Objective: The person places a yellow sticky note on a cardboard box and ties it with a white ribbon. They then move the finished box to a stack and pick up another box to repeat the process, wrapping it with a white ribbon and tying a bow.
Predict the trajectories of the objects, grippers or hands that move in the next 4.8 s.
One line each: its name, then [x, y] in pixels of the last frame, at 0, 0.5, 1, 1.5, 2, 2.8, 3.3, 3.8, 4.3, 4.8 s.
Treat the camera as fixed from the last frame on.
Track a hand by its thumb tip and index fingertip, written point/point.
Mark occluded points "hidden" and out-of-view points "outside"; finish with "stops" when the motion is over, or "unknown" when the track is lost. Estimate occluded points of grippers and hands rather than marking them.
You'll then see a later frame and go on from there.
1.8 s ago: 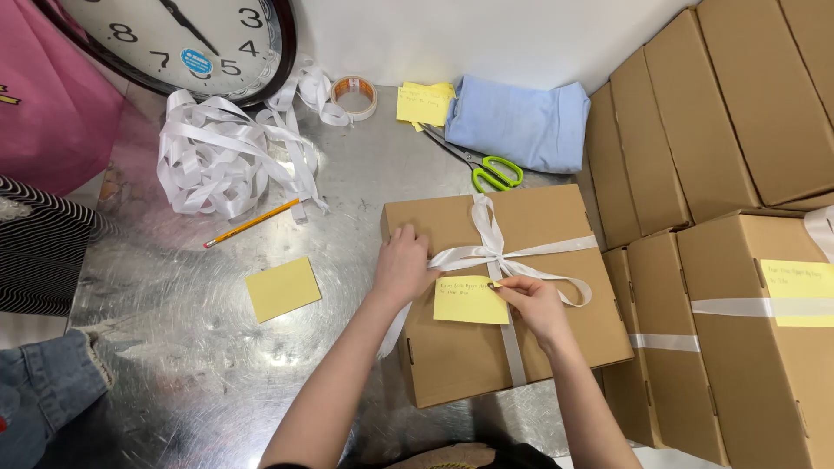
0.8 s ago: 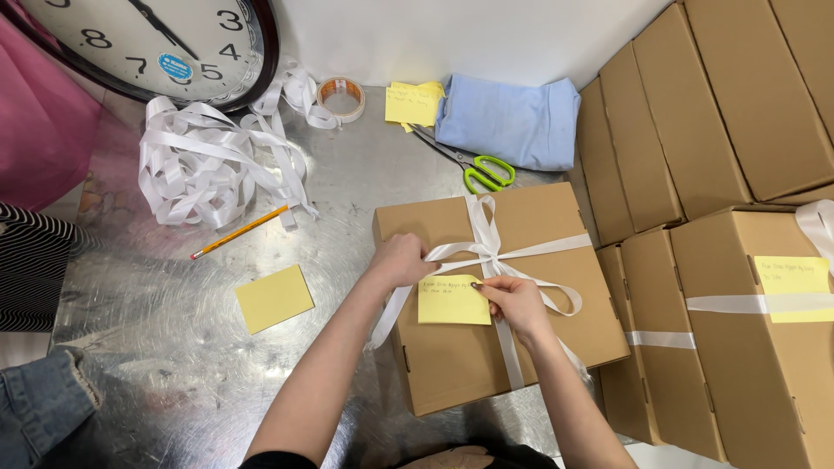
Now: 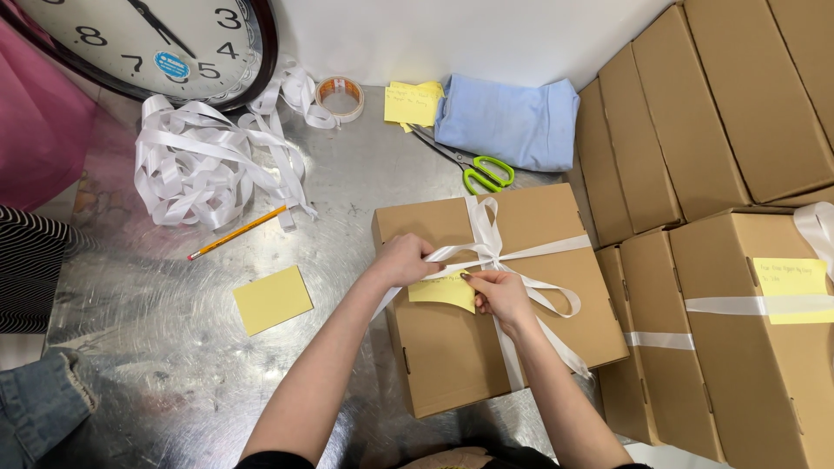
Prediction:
yellow sticky note with handwriting: [442, 289] [433, 287] [432, 275] [432, 278] [432, 275] [433, 268] stops
left hand: [439, 269]/[436, 268] [448, 270]/[445, 268] [426, 249]/[432, 247] [433, 248]/[436, 249] [436, 250]/[437, 248] [431, 242]/[431, 242] [432, 243]/[432, 242] [434, 246]/[435, 243] stops
right hand: [467, 278]/[466, 279] [461, 271]/[458, 274] [462, 266]/[457, 263] [461, 264]/[455, 259] [466, 264]/[460, 254] [464, 245]/[462, 237] [498, 325]/[488, 323] [479, 272]/[474, 248] [454, 246]/[455, 242] [455, 244]/[454, 241]

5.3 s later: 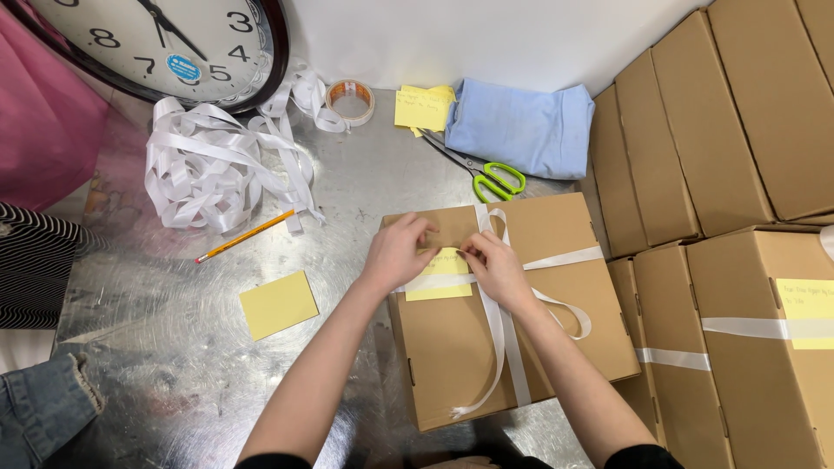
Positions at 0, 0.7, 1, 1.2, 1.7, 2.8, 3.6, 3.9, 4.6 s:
left hand: [432, 255]/[434, 232] [409, 274]/[409, 250] [410, 276]/[412, 252] [411, 278]/[414, 252] [416, 277]/[416, 252] [416, 276]/[414, 250] [414, 279]/[410, 254] [418, 280]/[409, 254] [397, 320]/[364, 295]
right hand: [466, 257]/[463, 253] [466, 260]/[465, 260] [469, 260]/[466, 259] [470, 259]/[466, 258] [468, 253]/[465, 250] [432, 279]/[432, 255] [435, 278]/[438, 248] [453, 274]/[465, 245] [611, 283]/[636, 264]

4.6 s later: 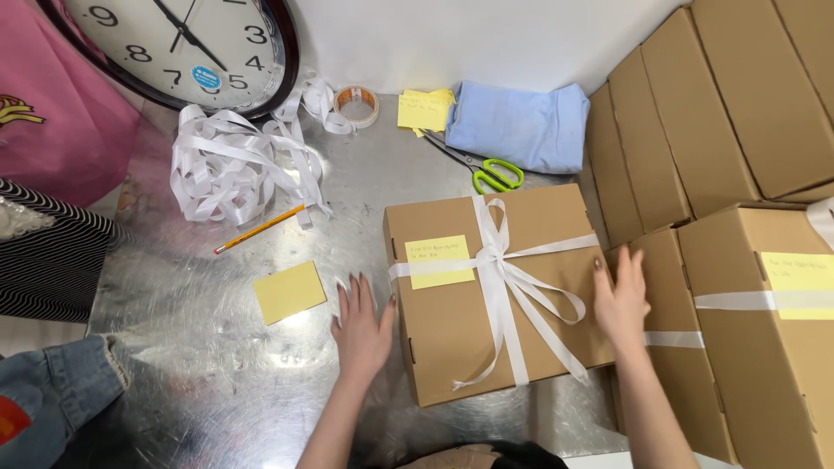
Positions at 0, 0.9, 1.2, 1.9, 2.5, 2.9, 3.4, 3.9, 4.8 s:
yellow sticky note with handwriting: [439, 262] [421, 278] [421, 287] [406, 427] outside outside outside hidden hidden
cardboard box with white bow: [499, 292] [498, 309] [500, 319] outside outside outside outside hidden outside
white ribbon tied in a bow: [491, 258] [481, 275] [483, 285] [483, 435] outside outside outside hidden hidden
left hand: [394, 298]/[364, 278] [410, 363]/[382, 339] [414, 387]/[386, 353] outside outside outside unknown
right hand: [597, 262]/[623, 245] [603, 309]/[600, 329] [605, 332]/[585, 326] outside/[613, 443] outside outside outside unknown

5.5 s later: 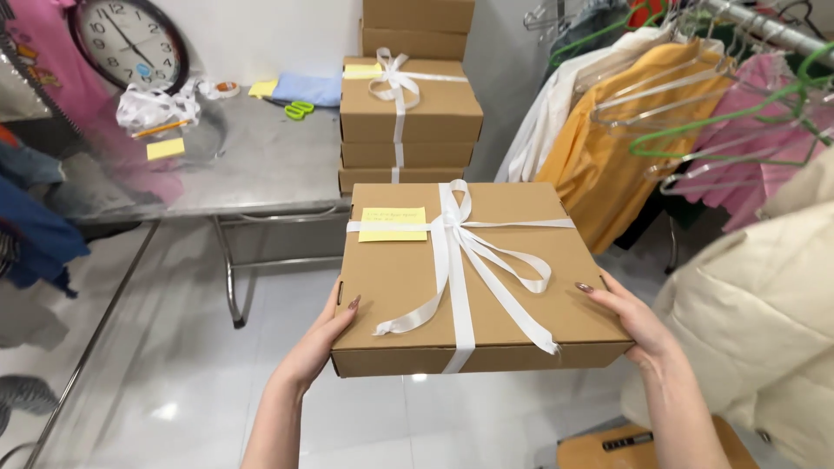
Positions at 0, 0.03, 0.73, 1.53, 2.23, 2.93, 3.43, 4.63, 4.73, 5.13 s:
yellow sticky note with handwriting: [392, 224] [394, 217] [374, 68] [367, 42] stops
cardboard box with white bow: [469, 271] [469, 266] [436, 138] [425, 119] [420, 112] [425, 123] stops
white ribbon tied in a bow: [451, 224] [450, 218] [416, 74] [402, 49] stops
left hand: [356, 300]/[350, 270] [357, 289]/[352, 259] [368, 56]/[350, 63] [349, 33]/[341, 38] [353, 45]/[340, 44] [348, 34]/[333, 43] outside outside outside outside
right hand: [590, 290]/[578, 267] [587, 282]/[576, 260] [494, 84]/[497, 81] [451, 42]/[456, 38] [450, 48]/[466, 40] [455, 41]/[468, 40] outside outside outside outside

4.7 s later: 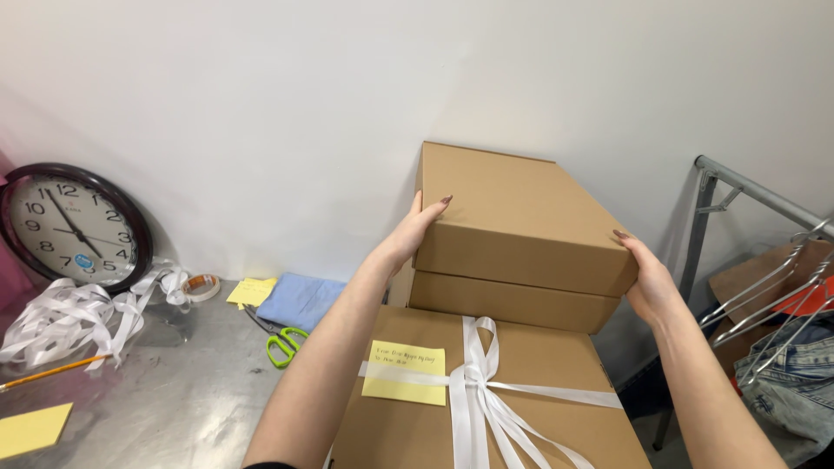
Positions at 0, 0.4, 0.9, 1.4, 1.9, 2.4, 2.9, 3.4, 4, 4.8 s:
plain cardboard box: [521, 215] [518, 222] [522, 241] [417, 283] [111, 360] outside outside outside outside outside
left hand: [456, 199]/[420, 194] [439, 215]/[412, 200] [435, 242]/[420, 216] [196, 334]/[252, 282] outside outside outside outside outside outside
right hand: [622, 235]/[617, 227] [625, 240]/[614, 233] [640, 259]/[632, 252] [561, 278]/[554, 269] [303, 387]/[314, 366] outside outside outside outside outside

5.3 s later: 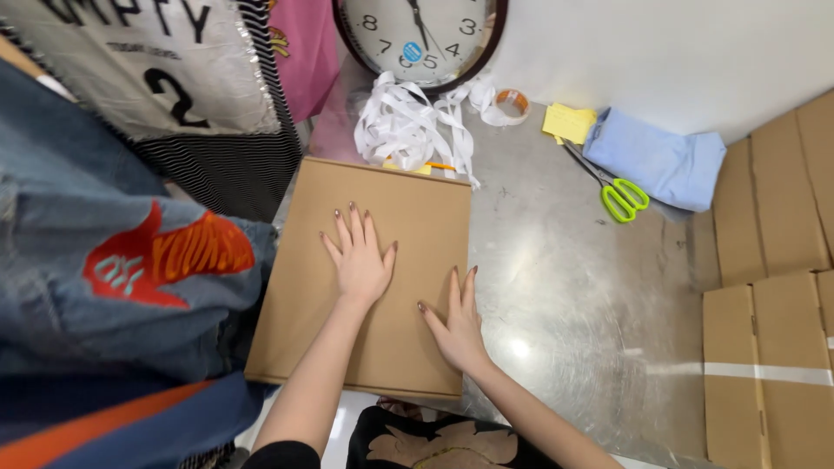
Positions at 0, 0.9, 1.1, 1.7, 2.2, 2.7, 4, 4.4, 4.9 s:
plain cardboard box: [369, 276] [372, 252] stops
long tangled white ribbon: [408, 125] [408, 125] [404, 121] [416, 107] [431, 98] [432, 121] [451, 133] stops
left hand: [394, 245]/[366, 214] [424, 164]/[398, 141] [426, 162]/[401, 138] [426, 162]/[400, 141] [507, 138]/[487, 91] [531, 164]/[533, 169] [541, 209]/[529, 216] [542, 212]/[522, 222] [548, 232]/[542, 243]
right hand: [422, 304]/[456, 267] [444, 132]/[450, 119] [434, 128]/[440, 117] [463, 74]/[460, 78] [606, 84]/[597, 95] [693, 230]/[738, 210] [579, 245]/[570, 249] [814, 261]/[792, 274] [659, 273]/[656, 280]

